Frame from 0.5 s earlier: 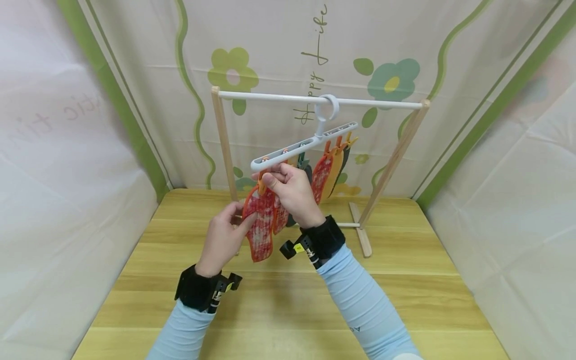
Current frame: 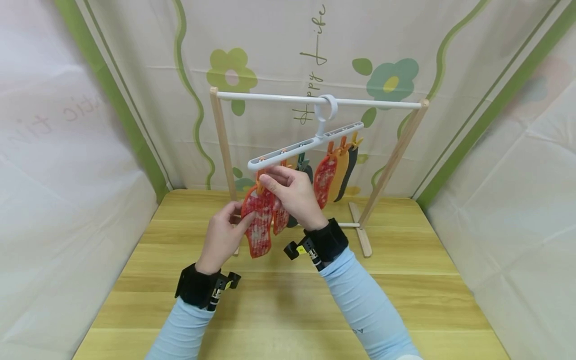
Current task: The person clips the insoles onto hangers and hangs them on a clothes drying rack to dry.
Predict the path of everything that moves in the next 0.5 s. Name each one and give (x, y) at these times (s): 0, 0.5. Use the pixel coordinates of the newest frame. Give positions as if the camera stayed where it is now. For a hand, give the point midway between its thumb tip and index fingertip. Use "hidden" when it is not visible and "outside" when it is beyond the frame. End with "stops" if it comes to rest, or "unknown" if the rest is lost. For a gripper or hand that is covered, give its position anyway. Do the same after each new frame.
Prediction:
right hand: (262, 173) (284, 182)

